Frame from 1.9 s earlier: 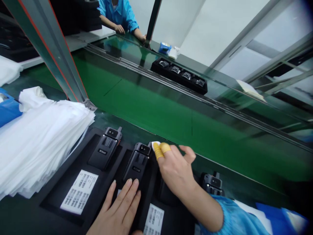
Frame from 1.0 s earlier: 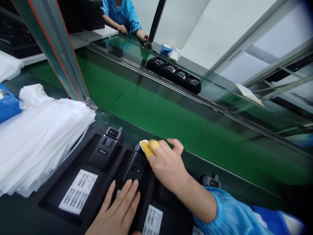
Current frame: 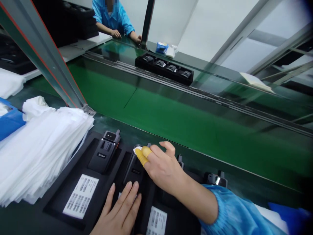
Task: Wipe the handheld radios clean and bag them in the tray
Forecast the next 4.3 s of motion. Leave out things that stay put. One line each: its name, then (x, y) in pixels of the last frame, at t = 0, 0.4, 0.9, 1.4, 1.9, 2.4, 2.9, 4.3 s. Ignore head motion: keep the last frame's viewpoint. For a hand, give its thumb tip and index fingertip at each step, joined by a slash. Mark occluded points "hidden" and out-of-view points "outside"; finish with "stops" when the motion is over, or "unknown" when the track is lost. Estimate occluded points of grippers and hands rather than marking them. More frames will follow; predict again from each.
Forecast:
small white wiping cloth: (137, 150) (151, 153) (148, 148) (138, 144) (105, 139) (109, 134) (107, 137) (127, 136)
left hand: (139, 221)/(140, 199) (140, 222)/(142, 198) (141, 222)/(141, 199) (106, 222)/(116, 199) (101, 200)/(104, 181) (98, 198)/(104, 180) (100, 198)/(105, 178) (100, 201)/(105, 180)
right hand: (144, 159)/(144, 163) (162, 161)/(161, 169) (158, 158)/(154, 165) (150, 151)/(146, 157) (111, 145)/(111, 146) (117, 141)/(116, 147) (113, 145)/(114, 152) (135, 142)/(132, 149)

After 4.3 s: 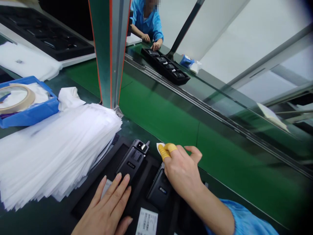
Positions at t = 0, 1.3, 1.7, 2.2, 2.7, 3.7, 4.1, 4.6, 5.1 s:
small white wiping cloth: (160, 147) (145, 141) (145, 144) (158, 148) (145, 143) (128, 163) (146, 170) (160, 151) (139, 155)
right hand: (171, 156)/(164, 162) (152, 149)/(147, 150) (152, 158)/(147, 161) (169, 158)/(161, 164) (154, 148)/(152, 157) (136, 176)/(131, 179) (156, 183)/(151, 189) (175, 162)/(167, 165) (151, 162)/(146, 167)

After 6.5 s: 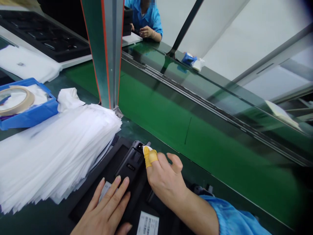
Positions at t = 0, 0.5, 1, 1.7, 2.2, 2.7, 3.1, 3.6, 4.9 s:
small white wiping cloth: (147, 148) (183, 147) (200, 170) (175, 163) (184, 177) (196, 186) (171, 165) (176, 172) (183, 171)
left hand: (126, 216)/(131, 196) (126, 216)/(131, 195) outside/(154, 224) outside/(165, 222) outside/(164, 221) outside/(164, 222) outside/(163, 222) outside/(164, 222) outside/(164, 220)
right hand: (153, 163)/(148, 166) (198, 160)/(186, 160) (216, 187)/(206, 191) (183, 177)/(177, 182) (202, 188)/(194, 193) (210, 195)/(206, 205) (180, 174)/(173, 176) (187, 183)/(182, 188) (196, 190)/(188, 195)

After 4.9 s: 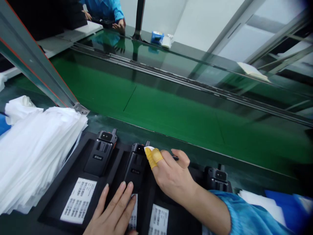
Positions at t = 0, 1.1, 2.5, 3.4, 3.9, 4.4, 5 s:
small white wiping cloth: (149, 149) (137, 147) (215, 157) (184, 172) (203, 169) (174, 156) (180, 163)
left hand: (128, 217)/(136, 198) (129, 221)/(137, 200) (133, 220)/(139, 197) outside/(182, 221) outside/(179, 218) outside/(178, 216) outside/(179, 218)
right hand: (159, 163)/(155, 170) (143, 158)/(141, 161) (231, 172)/(224, 180) (201, 177)/(191, 181) (221, 179)/(215, 185) (186, 166)/(182, 173) (190, 171)/(184, 171)

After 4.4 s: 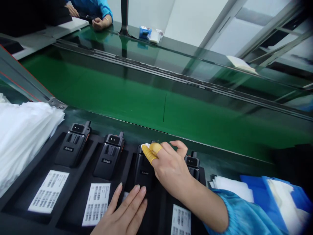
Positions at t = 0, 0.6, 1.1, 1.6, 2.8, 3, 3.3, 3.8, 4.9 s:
small white wiping cloth: (145, 147) (150, 152) (179, 154) (228, 166) (219, 166) (223, 176) (193, 179) (222, 204) outside
left hand: (144, 229)/(146, 202) (150, 234)/(146, 203) (141, 225)/(146, 201) outside/(173, 209) outside/(193, 208) outside/(193, 208) outside/(193, 209) outside/(195, 228) outside
right hand: (155, 155)/(152, 162) (158, 160)/(153, 160) (198, 164)/(186, 171) (252, 181)/(240, 185) (235, 177)/(228, 187) (245, 191)/(237, 202) (208, 198)/(201, 201) (240, 224)/(228, 228) unknown

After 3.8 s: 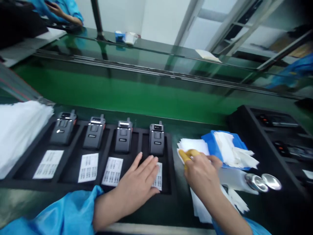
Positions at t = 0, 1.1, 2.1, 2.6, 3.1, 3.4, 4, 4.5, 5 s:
small white wiping cloth: (180, 154) (181, 175) stops
black handheld radio: (63, 129) (63, 129) (56, 138) (54, 135) (60, 131) (59, 133) (51, 132) stops
black handheld radio: (94, 133) (94, 133) (94, 133) (94, 133) (94, 133) (94, 133) (93, 138) (88, 128) (90, 132)
left hand: (160, 189)/(158, 169) (71, 201)/(79, 198) (53, 155)/(38, 139) (49, 144)/(39, 137) (43, 136)/(55, 135) (40, 144)/(48, 142) (97, 157)/(82, 137) (73, 137)/(82, 140) (79, 144)/(89, 142)

